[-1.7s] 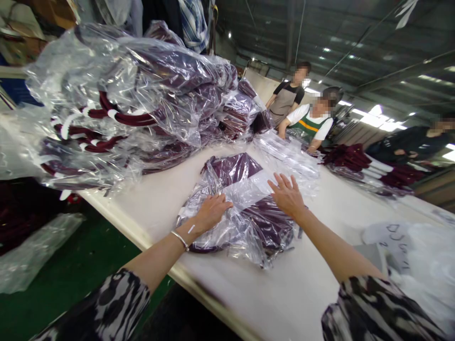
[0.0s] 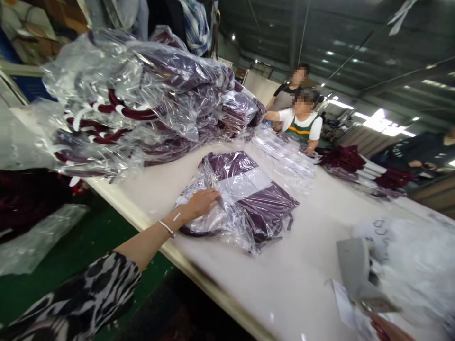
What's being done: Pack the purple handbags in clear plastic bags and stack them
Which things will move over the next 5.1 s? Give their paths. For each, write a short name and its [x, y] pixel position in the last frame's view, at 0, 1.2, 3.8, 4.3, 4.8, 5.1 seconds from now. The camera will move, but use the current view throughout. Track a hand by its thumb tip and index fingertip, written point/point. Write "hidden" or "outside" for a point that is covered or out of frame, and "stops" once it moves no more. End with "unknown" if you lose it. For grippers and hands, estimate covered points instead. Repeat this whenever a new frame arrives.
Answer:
purple handbag in clear plastic bag: [240, 197] [230, 194] [294, 214] [286, 210] [252, 201] [239, 194]
left hand: [215, 201]/[221, 197] [213, 201]/[219, 200] [252, 173]/[243, 177] [270, 182]/[263, 184] [241, 167]/[237, 175] [237, 163]/[232, 166]
right hand: [362, 293]/[364, 295] [220, 170]/[225, 159] [337, 178]/[340, 179] [321, 223]/[323, 229] unknown

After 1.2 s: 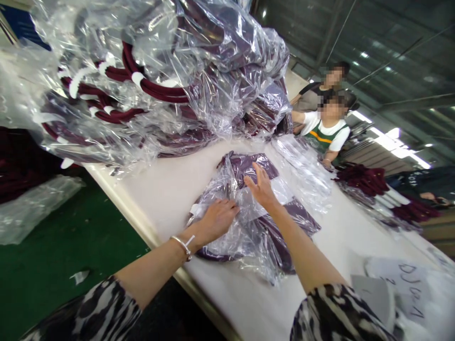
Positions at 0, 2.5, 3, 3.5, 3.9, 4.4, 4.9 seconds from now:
purple handbag in clear plastic bag: [252, 210] [326, 250] [309, 236] [270, 216] [255, 203] [247, 195] [255, 186]
left hand: [231, 215]/[237, 215] [286, 192]/[266, 189] [299, 203]/[286, 201] [267, 179]/[258, 186] [263, 172]/[252, 172] [259, 164]/[245, 163] [257, 155]/[252, 147]
right hand: [244, 179]/[250, 165] [383, 216]/[381, 217] [343, 257]/[343, 263] unknown

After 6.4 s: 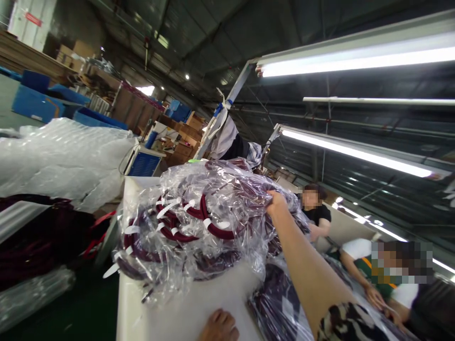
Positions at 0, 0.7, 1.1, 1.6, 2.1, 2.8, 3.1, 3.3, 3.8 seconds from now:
purple handbag in clear plastic bag: [227, 189] outside outside outside hidden outside outside outside outside

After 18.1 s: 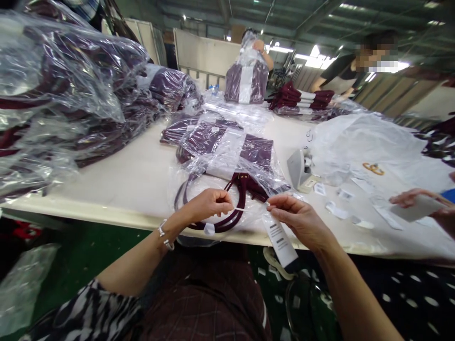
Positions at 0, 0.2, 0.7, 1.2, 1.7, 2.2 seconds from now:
white barcode hang tag with string: [282, 242] [250, 239] [234, 230] [233, 229] [232, 230] [240, 232]
left hand: [233, 207]/[230, 210] [231, 207]/[231, 208] [224, 202]/[227, 202] [232, 193]/[226, 195] [230, 196]/[224, 199] [235, 188]/[238, 190]
right hand: [270, 211]/[268, 204] [254, 212]/[253, 207] [227, 203]/[231, 205] [227, 194]/[232, 199] [227, 195]/[233, 199] [241, 188]/[243, 192]

